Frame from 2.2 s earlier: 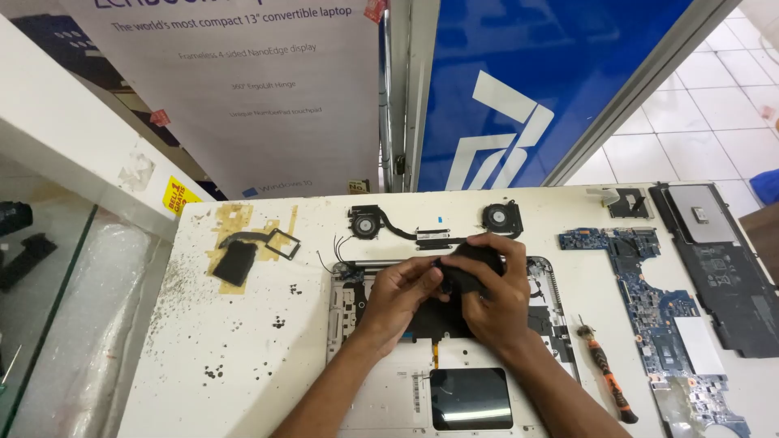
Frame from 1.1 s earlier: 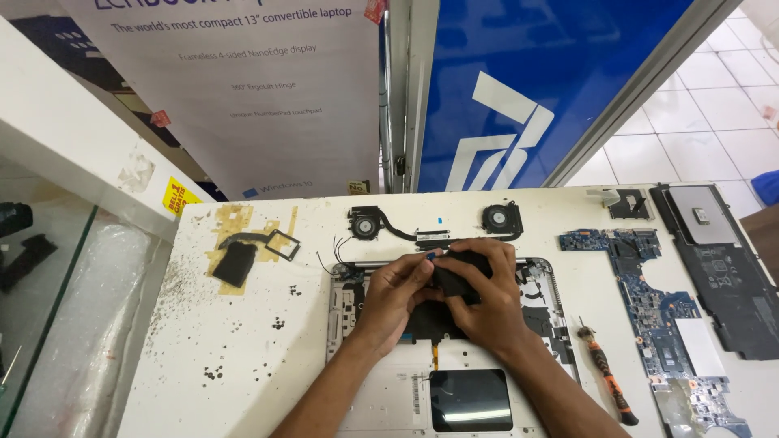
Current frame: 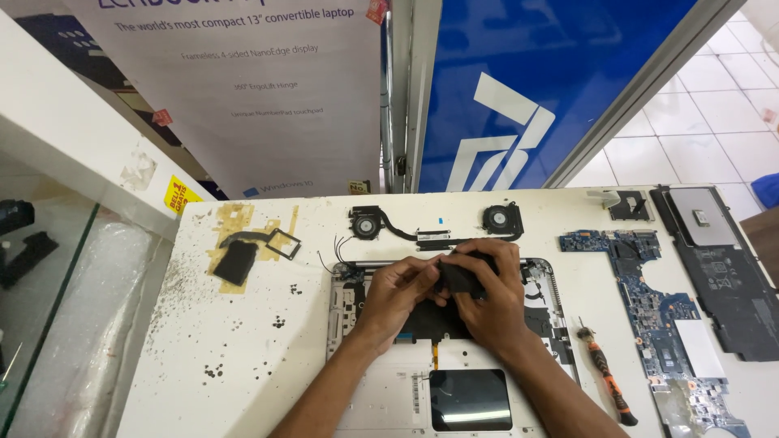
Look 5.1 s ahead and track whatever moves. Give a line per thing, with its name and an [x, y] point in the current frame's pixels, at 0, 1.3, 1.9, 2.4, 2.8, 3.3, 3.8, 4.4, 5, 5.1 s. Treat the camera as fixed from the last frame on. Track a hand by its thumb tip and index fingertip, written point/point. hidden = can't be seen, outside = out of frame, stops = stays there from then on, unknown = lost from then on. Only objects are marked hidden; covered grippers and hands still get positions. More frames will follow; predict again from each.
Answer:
black cleaning sponge: [463, 275] [471, 274] [470, 273] [462, 277] [462, 280] [468, 293] [460, 284] [454, 275] stops
small blue circuit board: [438, 268] [446, 265] [441, 262] [432, 257] [430, 258] [429, 263] [422, 256] stops
left hand: [439, 266]/[444, 269] [446, 278]/[446, 256] [441, 277]/[438, 247] [433, 273]/[433, 252] [430, 272]/[426, 245] [430, 268]/[428, 246] [426, 266]/[419, 241] [423, 261]/[408, 258] [427, 267]/[419, 260] [428, 265]/[424, 260]
right hand: [452, 268]/[445, 260] [462, 263]/[455, 255] [458, 270]/[451, 257] [440, 279]/[438, 265] [445, 281]/[437, 272] [451, 295]/[447, 289] [446, 281]/[439, 267] [438, 281]/[431, 258] [439, 280]/[426, 255] [439, 280]/[426, 255]

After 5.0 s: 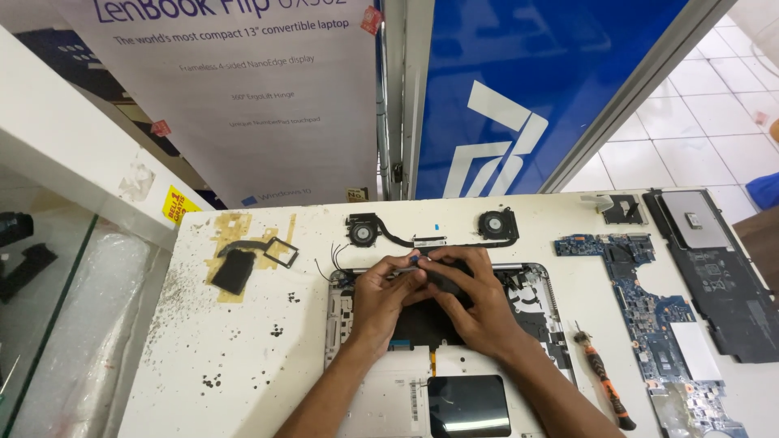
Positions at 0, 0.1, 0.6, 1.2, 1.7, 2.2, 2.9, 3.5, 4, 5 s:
black cleaning sponge: [448, 279] [448, 278] [461, 277] [451, 283] [470, 294] [456, 283] [447, 278] [456, 280] stops
small blue circuit board: [414, 262] [417, 262] [433, 270] [424, 262] [425, 267] [417, 264] [417, 262] [429, 263] [432, 266] [431, 273]
left hand: [423, 272]/[415, 266] [424, 271]/[420, 266] [439, 279]/[439, 267] [423, 268]/[428, 251] [419, 269]/[422, 250] [422, 272]/[419, 261] [425, 268]/[416, 268] [432, 270]/[431, 271] [437, 275]/[433, 276] [441, 289]/[439, 268]
right hand: [435, 286]/[421, 261] [435, 286]/[421, 261] [446, 270]/[441, 255] [437, 280]/[427, 263] [453, 289]/[445, 287] [443, 283]/[430, 270] [438, 282]/[422, 259] [444, 282]/[431, 265] [444, 280]/[431, 268] [445, 277]/[437, 266]

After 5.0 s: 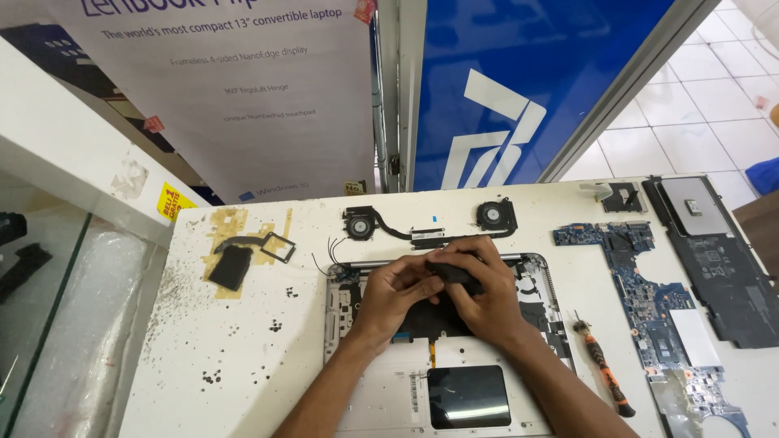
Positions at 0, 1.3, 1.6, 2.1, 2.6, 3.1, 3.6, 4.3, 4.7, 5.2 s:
black cleaning sponge: [453, 274] [456, 271] [446, 276] [443, 270] [444, 269] [440, 270] [446, 259] [444, 270] stops
left hand: [439, 282]/[437, 261] [434, 276]/[418, 244] [434, 281]/[426, 249] [436, 282]/[425, 248] [433, 278]/[423, 246] [434, 280]/[426, 247] [429, 271]/[415, 242] [438, 282]/[427, 246] stops
right hand: [442, 269]/[435, 258] [450, 261]/[437, 256] [443, 268]/[430, 263] [443, 265]/[431, 258] [445, 266]/[435, 258] [444, 264]/[435, 260] [452, 255]/[442, 250] [445, 267]/[438, 259] stops

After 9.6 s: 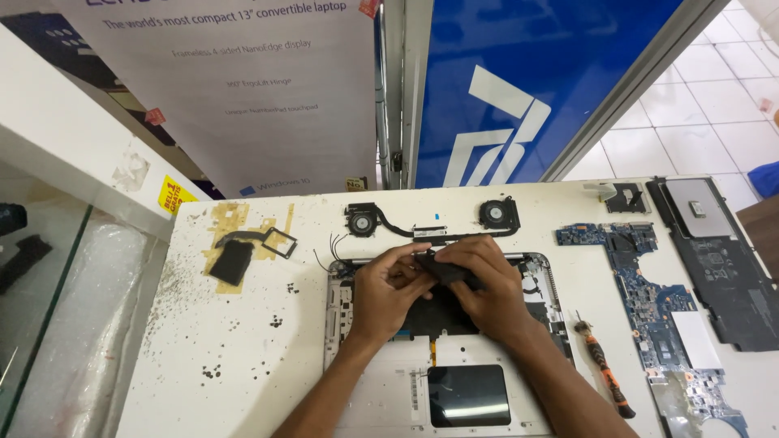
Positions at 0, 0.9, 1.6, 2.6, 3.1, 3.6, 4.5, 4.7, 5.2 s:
black cleaning sponge: [447, 270] [464, 265] [451, 268] [445, 272] [453, 268] [464, 261] [445, 271] [450, 269] [457, 269]
right hand: [442, 265]/[436, 260] [450, 259]/[453, 254] [443, 265]/[442, 260] [437, 271]/[434, 264] [442, 269]/[444, 260] [452, 258]/[456, 253] [441, 267]/[435, 260] [442, 265]/[439, 258] [443, 262]/[442, 259]

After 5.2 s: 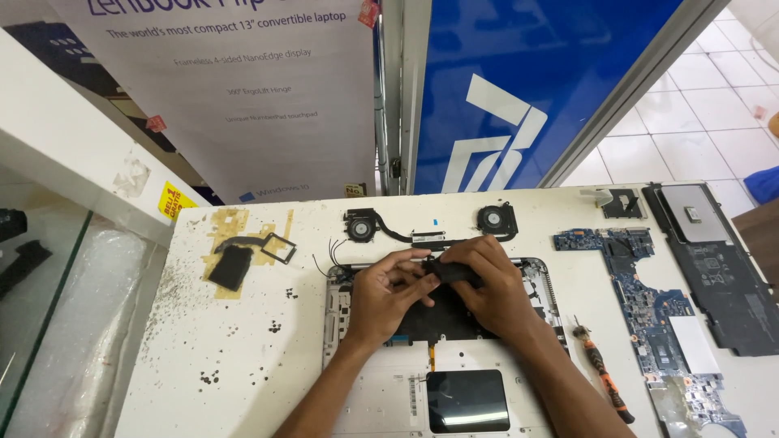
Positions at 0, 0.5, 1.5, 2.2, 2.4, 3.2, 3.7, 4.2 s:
right hand: [442, 266]/[442, 262] [448, 267]/[448, 262] [441, 272]/[440, 264] [454, 263]/[457, 253] [444, 272]/[447, 265] [445, 267]/[444, 258] stops

